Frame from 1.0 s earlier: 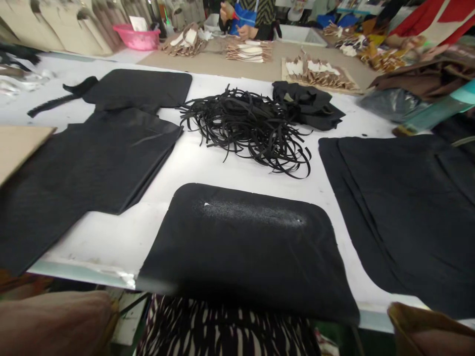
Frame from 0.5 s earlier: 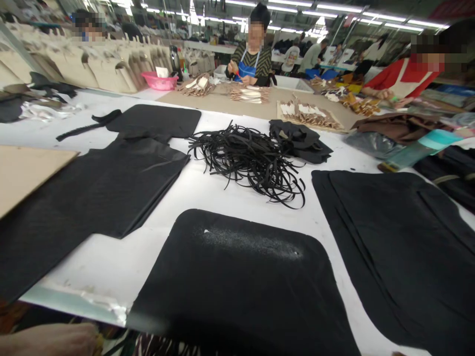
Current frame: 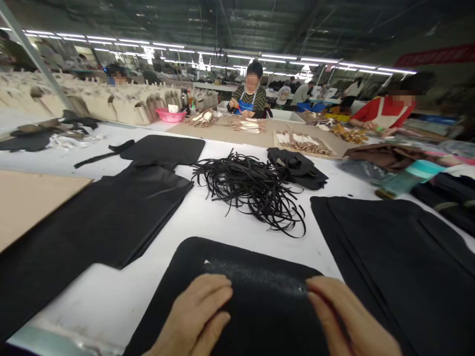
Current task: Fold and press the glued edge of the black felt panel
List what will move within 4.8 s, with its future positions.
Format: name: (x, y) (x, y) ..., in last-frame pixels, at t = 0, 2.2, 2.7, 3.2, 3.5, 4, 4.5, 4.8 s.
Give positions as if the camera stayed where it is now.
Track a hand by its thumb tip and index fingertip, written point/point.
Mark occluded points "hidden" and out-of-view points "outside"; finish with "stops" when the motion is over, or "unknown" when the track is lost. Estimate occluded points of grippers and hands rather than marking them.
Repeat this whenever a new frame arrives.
black felt panel with a slit: (249, 309) (234, 310) stops
thin black strip: hidden (282, 234) (272, 264) (251, 322) (247, 300) (244, 279) stops

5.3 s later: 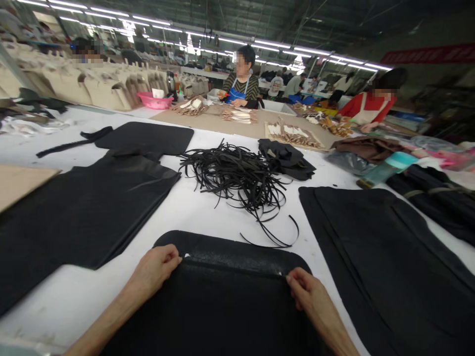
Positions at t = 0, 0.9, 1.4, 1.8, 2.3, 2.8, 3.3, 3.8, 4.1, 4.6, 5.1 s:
thin black strip: hidden hidden hidden hidden hidden hidden hidden (272, 235) (249, 263) (239, 263) (238, 261)
left hand: (181, 257)/(175, 266) (183, 256)/(174, 265) (174, 252)/(175, 257) (203, 293)/(227, 276) (203, 300)/(225, 282) (175, 291)/(198, 276) (182, 287)/(193, 271) (208, 277)/(222, 267) (223, 279)/(226, 287) (193, 252)/(192, 261) (180, 249)/(183, 254)
right hand: (287, 276)/(289, 288) (290, 281)/(290, 289) (294, 279)/(295, 284) (253, 291)/(240, 271) (250, 292)/(234, 272) (267, 296)/(248, 276) (284, 278)/(276, 280) (267, 252)/(259, 250) (252, 282)/(247, 289) (287, 273)/(284, 280) (284, 268)/(285, 281)

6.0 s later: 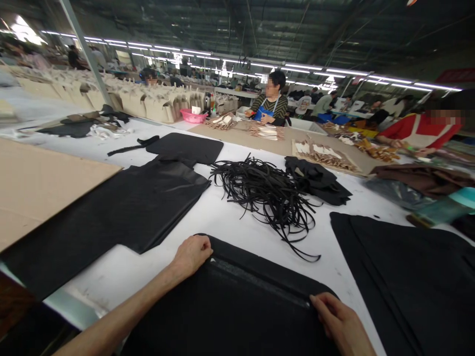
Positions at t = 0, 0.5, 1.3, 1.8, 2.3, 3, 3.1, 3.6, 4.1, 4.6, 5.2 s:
left hand: (208, 250)/(208, 254) (210, 249)/(209, 252) (198, 268)/(218, 261) (202, 264)/(219, 259) (229, 283)/(250, 273) (237, 295)/(249, 270) (226, 285)/(240, 266) (191, 264)/(211, 254) (221, 273)/(242, 264) (231, 282)/(249, 269) (200, 271)/(222, 260)
right hand: (311, 296)/(315, 314) (314, 296)/(318, 313) (316, 296)/(321, 313) (316, 296)/(320, 305) (280, 300)/(265, 276) (305, 313)/(282, 288) (315, 318)/(289, 291) (322, 324)/(300, 296) (283, 296)/(266, 275) (268, 293)/(256, 271) (271, 292)/(256, 270)

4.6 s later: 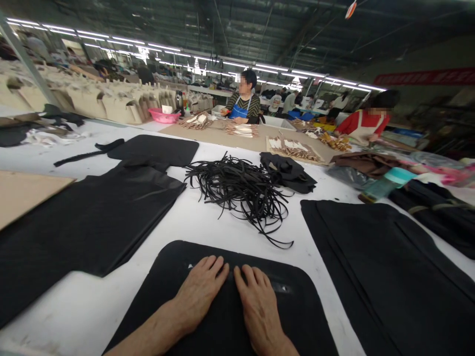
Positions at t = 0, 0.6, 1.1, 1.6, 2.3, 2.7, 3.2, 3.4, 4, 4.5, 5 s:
left hand: (210, 285)/(229, 268) (177, 281)/(201, 264) (178, 283)/(201, 266) (180, 281)/(203, 264) (179, 282)/(201, 263) (184, 278)/(199, 255) (165, 269)/(167, 252) (166, 272)/(172, 252) (172, 262)/(171, 242) (187, 289)/(201, 275) (191, 300)/(209, 286)
right hand: (248, 288)/(235, 269) (250, 286)/(235, 268) (250, 291)/(236, 273) (254, 282)/(241, 265) (262, 284)/(252, 271) (269, 297)/(260, 289) (269, 300)/(260, 286) (270, 300)/(260, 287) (271, 301)/(260, 288) (270, 301)/(260, 287) (274, 298)/(266, 287)

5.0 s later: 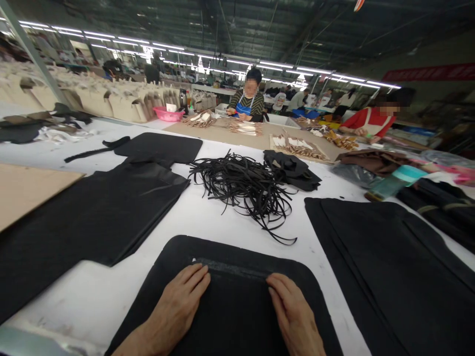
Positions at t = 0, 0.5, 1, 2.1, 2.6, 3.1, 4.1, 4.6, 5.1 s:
left hand: (195, 291)/(213, 278) (192, 291)/(212, 277) (194, 291)/(212, 279) (198, 262)/(209, 262) (192, 256)/(204, 257) (191, 257)/(203, 258) (192, 255)/(206, 251) (210, 271)/(218, 277) (199, 265)/(206, 273)
right hand: (276, 291)/(268, 281) (250, 292)/(236, 281) (249, 294)/(235, 280) (230, 272)/(222, 273) (230, 265)/(222, 265) (236, 263)/(227, 263) (242, 275)/(235, 279) (251, 281)/(242, 282) (282, 291)/(275, 295)

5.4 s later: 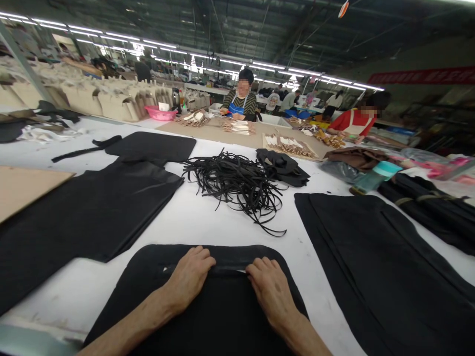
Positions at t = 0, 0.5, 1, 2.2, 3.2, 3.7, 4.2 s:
black felt panel with a slit: (209, 305) (218, 303) (218, 303) (219, 301) (223, 299) (221, 301) (215, 302)
left hand: (209, 264)/(214, 272) (210, 272)/(217, 275) (210, 273)/(217, 278) (211, 286)/(225, 276) (185, 283)/(205, 275) (168, 287)/(188, 276) (158, 277)/(174, 275)
right hand: (255, 273)/(250, 280) (264, 277)/(258, 280) (254, 279)/(244, 274) (232, 281)/(227, 279) (273, 286)/(260, 277) (276, 285)/(261, 276) (281, 285)/(264, 278)

